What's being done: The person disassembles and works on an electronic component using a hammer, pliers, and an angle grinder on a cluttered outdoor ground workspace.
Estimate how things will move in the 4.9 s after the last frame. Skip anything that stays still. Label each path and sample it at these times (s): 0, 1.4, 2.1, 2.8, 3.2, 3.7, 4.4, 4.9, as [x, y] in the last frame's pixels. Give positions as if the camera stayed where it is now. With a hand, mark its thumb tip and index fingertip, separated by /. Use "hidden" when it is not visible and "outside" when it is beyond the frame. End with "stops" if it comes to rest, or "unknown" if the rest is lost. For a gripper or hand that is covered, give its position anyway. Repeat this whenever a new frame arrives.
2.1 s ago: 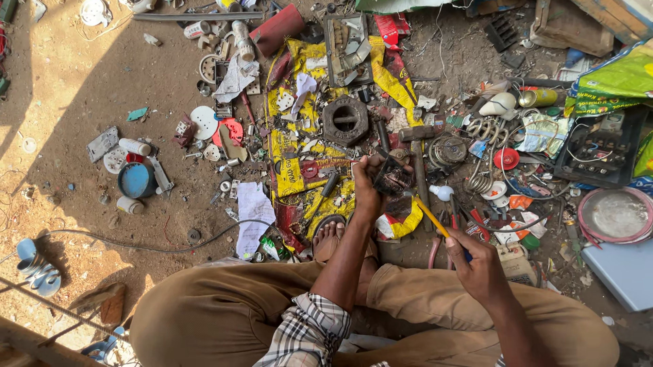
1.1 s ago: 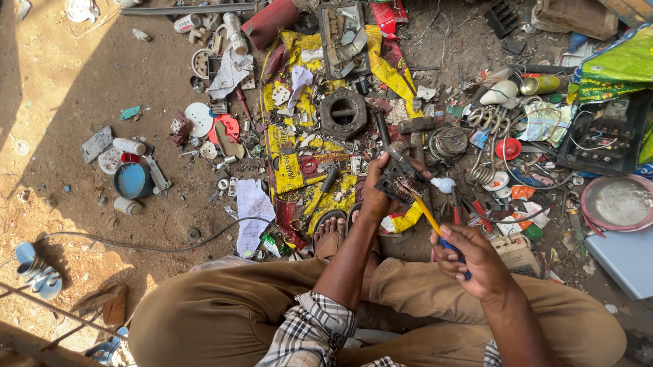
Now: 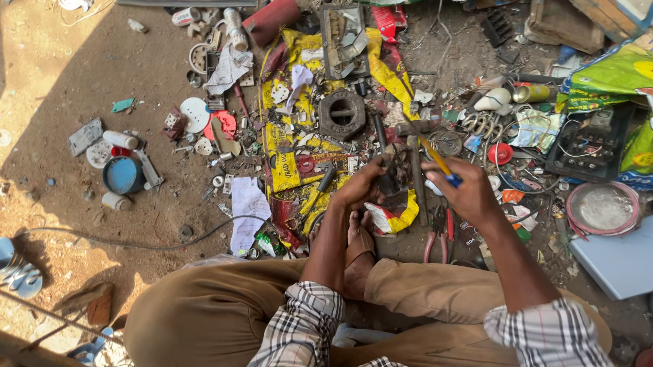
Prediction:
yellow screwdriver with blue handle: [437, 159] [433, 195] [430, 217] [458, 212] [457, 213] [477, 164] [472, 159] [457, 170]
small black electrical component: [386, 179] [377, 160] [379, 159] [403, 177] [394, 158] [435, 175] [440, 177] [440, 178]
left hand: [379, 164]/[394, 162] [364, 146]/[385, 140] [368, 157]/[387, 143] [394, 165]/[414, 171] [386, 147]/[399, 140] [449, 194]/[439, 138] [443, 193]/[432, 149] [448, 207]/[430, 139]
right hand: [431, 178]/[429, 168] [439, 213]/[439, 187] [445, 244]/[442, 220] [471, 223]/[465, 208] [467, 226]/[465, 219] [456, 191]/[462, 166] [448, 184]/[467, 159] [449, 186]/[458, 167]

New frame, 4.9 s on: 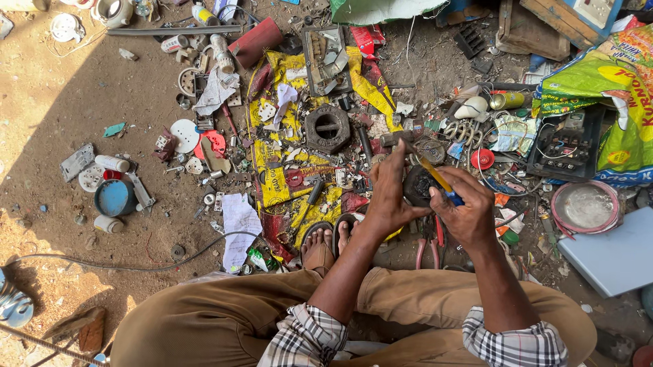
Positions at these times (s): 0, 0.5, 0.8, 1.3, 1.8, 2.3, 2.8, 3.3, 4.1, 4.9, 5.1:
yellow screwdriver with blue handle: [436, 175] [440, 192] [457, 191] [452, 192] [466, 183] [432, 199] [445, 163] [424, 187] [389, 209] [404, 198] [405, 206]
small black electrical component: [420, 185] [423, 197] [430, 200] [430, 201] [420, 197] [414, 210] [384, 205] [368, 202] [386, 199] [392, 197] [390, 196]
left hand: [432, 213]/[407, 148] [435, 227]/[427, 175] [444, 227]/[435, 176] [444, 230]/[439, 175] [426, 228]/[431, 184] [420, 239]/[423, 202] [367, 206]/[395, 197] [346, 209]/[383, 193] [374, 227]/[401, 192] [385, 214]/[405, 184] [384, 214]/[405, 183]
right hand: [430, 191]/[437, 173] [438, 198]/[438, 181] [449, 193]/[454, 184] [451, 192]/[452, 185] [446, 197]/[448, 179] [428, 217]/[427, 206] [435, 188]/[437, 185] [408, 206]/[409, 191] [403, 226]/[405, 200] [408, 217]/[418, 200] [406, 216]/[416, 201]

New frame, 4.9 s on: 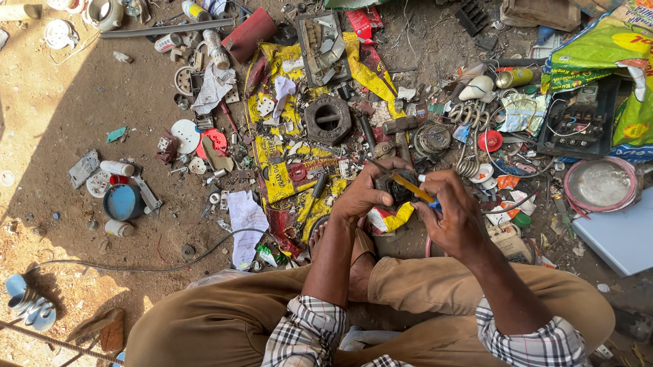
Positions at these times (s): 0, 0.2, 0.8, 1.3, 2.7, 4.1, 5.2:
yellow screwdriver with blue handle: [410, 187] [411, 196] [435, 187] [440, 191] [413, 201] [439, 179] [422, 200]
small black electrical component: [398, 187] [396, 186] [402, 191] [406, 192] [388, 210] [404, 192] [377, 154]
left hand: [391, 205]/[410, 172] [390, 205]/[410, 171] [395, 218]/[413, 176] [401, 219]/[421, 179] [390, 200]/[402, 197] [394, 202]/[412, 180] [388, 178]/[373, 138]
right hand: [415, 206]/[425, 188] [413, 205]/[423, 190] [423, 193]/[429, 192] [426, 194]/[433, 192] [410, 206]/[409, 199] [427, 186]/[431, 183] [461, 249]/[441, 212]

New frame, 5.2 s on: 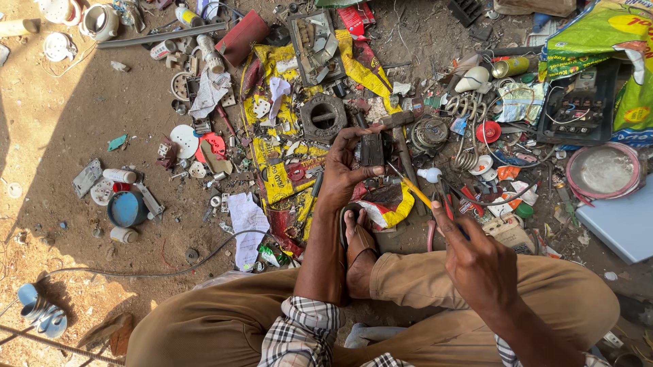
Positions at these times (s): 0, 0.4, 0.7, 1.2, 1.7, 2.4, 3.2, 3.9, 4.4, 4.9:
yellow screwdriver with blue handle: [418, 194] [443, 193] [415, 185] [427, 179] [440, 184] [442, 206] [420, 210] [413, 162] [397, 161] [382, 176]
small black electrical component: [371, 150] [374, 160] [368, 146] [371, 153] [375, 160] [369, 188] [354, 193] [362, 182] [352, 206] [361, 207]
left hand: [383, 174]/[367, 134] [380, 183]/[376, 144] [384, 166]/[365, 134] [384, 172]/[369, 142] [381, 182]/[375, 145] [355, 207]/[379, 172] [339, 199]/[365, 177] [349, 184]/[366, 167] [338, 203]/[359, 188] [344, 205]/[359, 198]
right hand: [459, 241]/[437, 205] [472, 209]/[451, 187] [454, 230]/[434, 196] [467, 201]/[446, 183] [471, 196]/[451, 181] [475, 219]/[451, 203] [446, 220]/[427, 210] [406, 191]/[405, 183] [384, 182]/[383, 177] [374, 196]/[375, 192]

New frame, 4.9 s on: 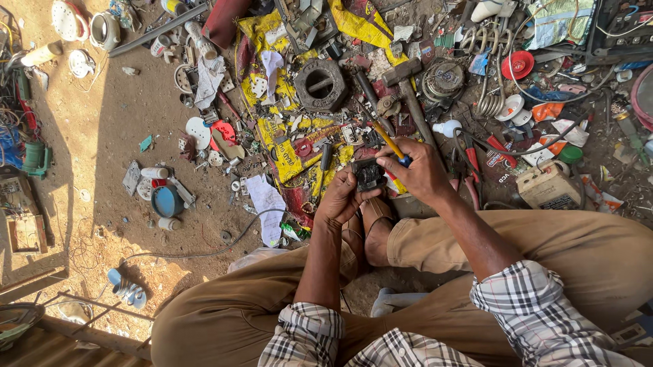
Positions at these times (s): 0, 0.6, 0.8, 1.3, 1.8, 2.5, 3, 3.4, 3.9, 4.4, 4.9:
yellow screwdriver with blue handle: [387, 139] [399, 135] [396, 132] [410, 121] [394, 156] [402, 158] [419, 148] [407, 155] [460, 122] [395, 147] [395, 151]
small black electrical component: [368, 174] [373, 167] [374, 166] [375, 157] [370, 162] [380, 168] [381, 158] [379, 158] [348, 156] [364, 152] [370, 153]
left hand: [351, 175]/[368, 164] [355, 161]/[374, 151] [356, 162]/[376, 147] [382, 179]/[377, 144] [387, 178]/[377, 147] [391, 181]/[388, 156] [394, 181]/[380, 142] [395, 178]/[376, 140] [365, 168]/[346, 144] [377, 168]/[359, 138] [386, 168]/[362, 138]
right hand: [379, 162]/[381, 157] [388, 155]/[391, 150] [388, 154]/[391, 151] [397, 150]/[396, 145] [391, 167]/[389, 161] [406, 160]/[402, 156] [404, 164]/[404, 159] [396, 170]/[392, 161] [445, 135]/[437, 135] [383, 161]/[383, 144] [387, 160]/[385, 152]

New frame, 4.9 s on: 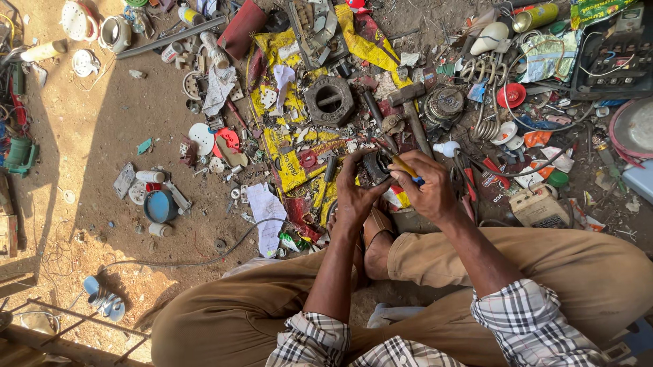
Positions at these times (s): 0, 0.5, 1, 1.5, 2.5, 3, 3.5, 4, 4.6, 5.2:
yellow screwdriver with blue handle: [402, 165] [404, 175] [435, 147] [415, 163] [414, 194] [413, 174] [385, 196] [391, 197] [408, 178] [427, 179]
small black electrical component: [377, 166] [380, 170] [383, 165] [360, 174] [367, 170] [355, 167] [350, 161] [357, 160] [361, 162] [372, 180]
left hand: [391, 181]/[370, 152] [399, 181]/[377, 155] [387, 185]/[375, 147] [351, 190]/[364, 153] [356, 180]/[370, 152] [345, 175]/[362, 151] [328, 165]/[357, 150] [334, 165]/[364, 149] [356, 156]/[370, 151] [367, 177]/[380, 164]
right hand: [394, 173]/[392, 165] [400, 174]/[399, 167] [411, 166]/[412, 151] [440, 187]/[428, 158] [470, 235]/[435, 206] [447, 187]/[425, 171] [404, 221]/[393, 204] [405, 214]/[399, 199] [438, 199]/[432, 182] [455, 179]/[447, 168]

